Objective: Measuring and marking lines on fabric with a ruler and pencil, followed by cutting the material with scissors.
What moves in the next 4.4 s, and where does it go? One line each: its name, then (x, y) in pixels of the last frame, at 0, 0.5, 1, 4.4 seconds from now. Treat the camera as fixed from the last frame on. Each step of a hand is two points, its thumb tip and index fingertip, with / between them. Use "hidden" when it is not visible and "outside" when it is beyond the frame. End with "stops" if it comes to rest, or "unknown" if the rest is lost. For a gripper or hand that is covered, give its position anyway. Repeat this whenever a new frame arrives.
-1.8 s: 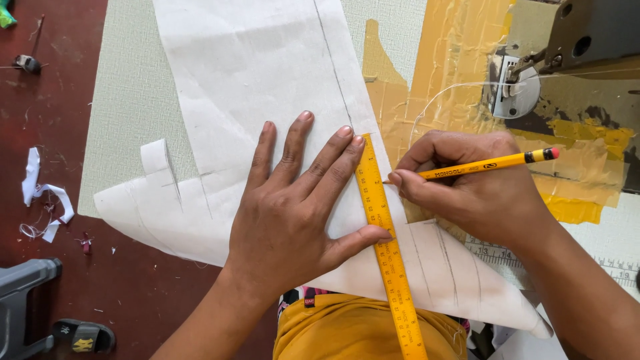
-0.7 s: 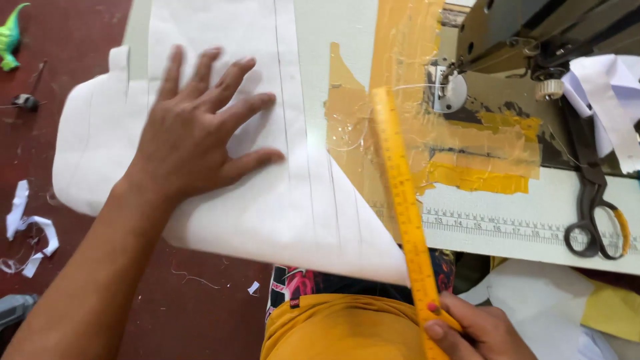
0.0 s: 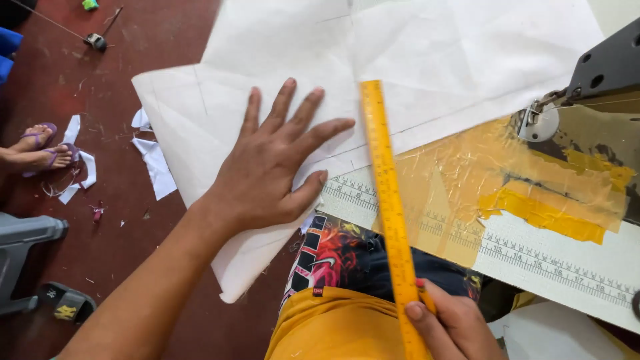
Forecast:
yellow ruler: (393, 220) (343, 202) (350, 193) hidden
yellow pencil: (427, 299) (416, 279) (422, 202) hidden
left hand: (326, 176)/(352, 121) (348, 186)/(327, 90) (347, 182)/(326, 99) (316, 137)/(317, 75)
right hand: (408, 299)/(409, 309) (404, 288)/(401, 298) (401, 192)/(378, 175) (439, 312)/(429, 289)

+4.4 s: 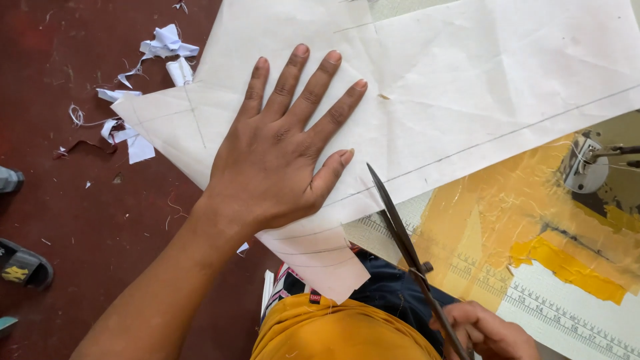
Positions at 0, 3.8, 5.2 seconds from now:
black tailor's scissors: (417, 270) (419, 315) (423, 282)
left hand: (351, 153)/(366, 82) (405, 197)/(433, 133) (409, 200)/(421, 122)
right hand: (443, 348)/(430, 317) outside outside/(428, 346)

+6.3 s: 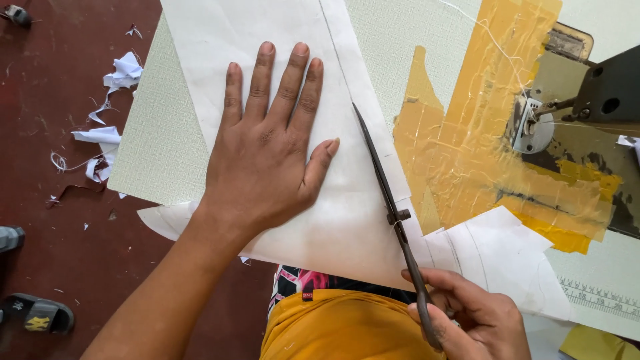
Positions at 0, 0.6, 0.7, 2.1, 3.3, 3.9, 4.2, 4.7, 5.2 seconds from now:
black tailor's scissors: (394, 217) (383, 197) (379, 183) (366, 151) (345, 96) (339, 72) (339, 63) (330, 34) (330, 34)
left hand: (336, 142)/(319, 59) (336, 142)/(318, 61) (334, 142)/(317, 61) (317, 100)/(295, 19) (326, 126)/(302, 47) (328, 133)/(303, 53) stops
right hand: (414, 305)/(408, 274) (404, 282)/(393, 259) (400, 269)/(391, 248) (394, 234)/(380, 213) (361, 171)/(356, 174) (352, 140)/(352, 148) (357, 131)/(352, 139) (350, 95)/(343, 110) (348, 93)/(343, 108)

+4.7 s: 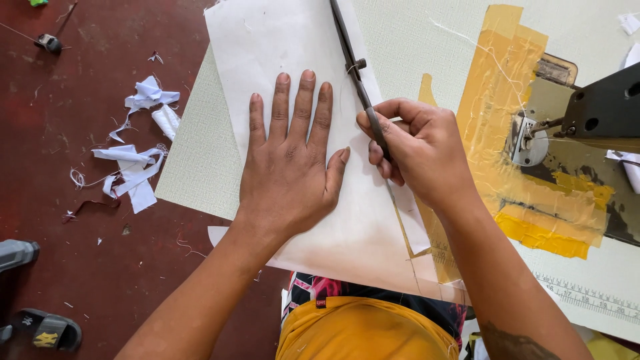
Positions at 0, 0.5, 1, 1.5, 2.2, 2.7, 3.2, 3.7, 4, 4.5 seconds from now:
large white marked fabric piece: (315, 155) (315, 155) (315, 155) (330, 260) (470, 288) hidden hidden hidden hidden hidden
black tailor's scissors: (353, 67) (353, 67) (364, 77) (497, 155) (503, 159) stops
narrow white fabric strip: (394, 180) (394, 180) (394, 180) (394, 180) (394, 180) (372, 122) (461, 249) (398, 208) (384, 195) (367, 183)
left hand: (347, 151)/(328, 83) (347, 151)/(329, 85) (349, 170)/(328, 108) (345, 287)/(320, 283) (379, 155)/(359, 123) (382, 122)/(364, 90) (463, 336)/(496, 328) (406, 267)/(400, 216) (393, 217)/(405, 197) (385, 201)/(416, 175)
right hand: (368, 117)/(361, 129) (366, 115)/(361, 127) (392, 130)/(382, 135) (517, 218)/(525, 188) (474, 301)/(460, 283) (513, 295)/(486, 276) (490, 274)/(435, 224) (397, 253)/(391, 245) (385, 237)/(388, 227) (387, 246)/(386, 245)

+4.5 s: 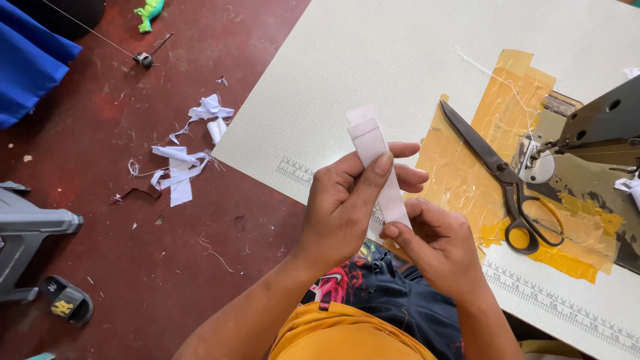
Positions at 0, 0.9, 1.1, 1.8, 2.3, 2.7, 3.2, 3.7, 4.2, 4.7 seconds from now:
black tailor's scissors: (503, 172) (503, 172) (503, 172) (503, 172) (503, 172) (508, 191) (489, 302) (456, 293) (454, 291) (477, 262)
narrow white fabric strip: (378, 168) (371, 186) (398, 209) (442, 239) (420, 215) (424, 208) (417, 221) (417, 234) (419, 233) (416, 224)
left hand: (387, 158)/(416, 151) (345, 146)/(415, 145) (383, 177)/(423, 161) (451, 239)/(455, 236) (427, 222)/(428, 209) (416, 209)/(418, 206) (421, 223)/(423, 229) (429, 237)/(430, 243) (428, 236)/(431, 244) (429, 227)/(428, 232)
right hand: (389, 228)/(389, 230) (379, 242)/(405, 257) (406, 231)/(397, 219) (462, 238)/(461, 229) (531, 251)/(543, 224) (527, 262)/(540, 253) outside outside outside (463, 334)/(504, 339)

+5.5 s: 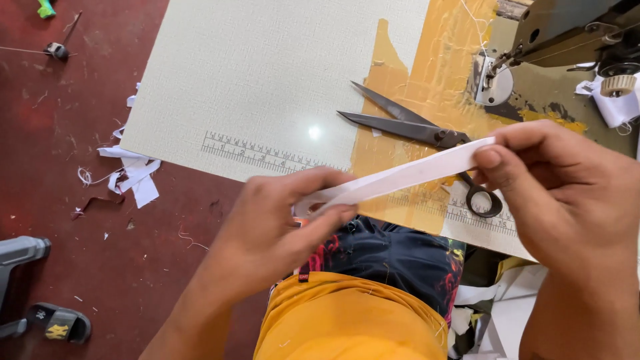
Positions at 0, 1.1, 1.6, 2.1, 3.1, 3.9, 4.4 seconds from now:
black tailor's scissors: (440, 136) (440, 136) (440, 136) (440, 136) (446, 218) (391, 218) (391, 218)
narrow white fabric strip: (395, 178) (345, 161) (320, 165) (289, 139) (264, 126) (267, 147) (265, 148)
left hand: (351, 211)/(359, 194) (389, 211)/(392, 186) (386, 186)/(387, 191) (362, 159)/(364, 164) (349, 144)/(348, 145) (361, 152)/(365, 154) (360, 155)/(362, 152)
right hand: (477, 155)/(478, 149) (420, 178)/(415, 179) (414, 192)/(414, 191) (450, 186)/(465, 155) (435, 312)/(469, 302) (371, 313)/(391, 285) (367, 310)/(392, 289)

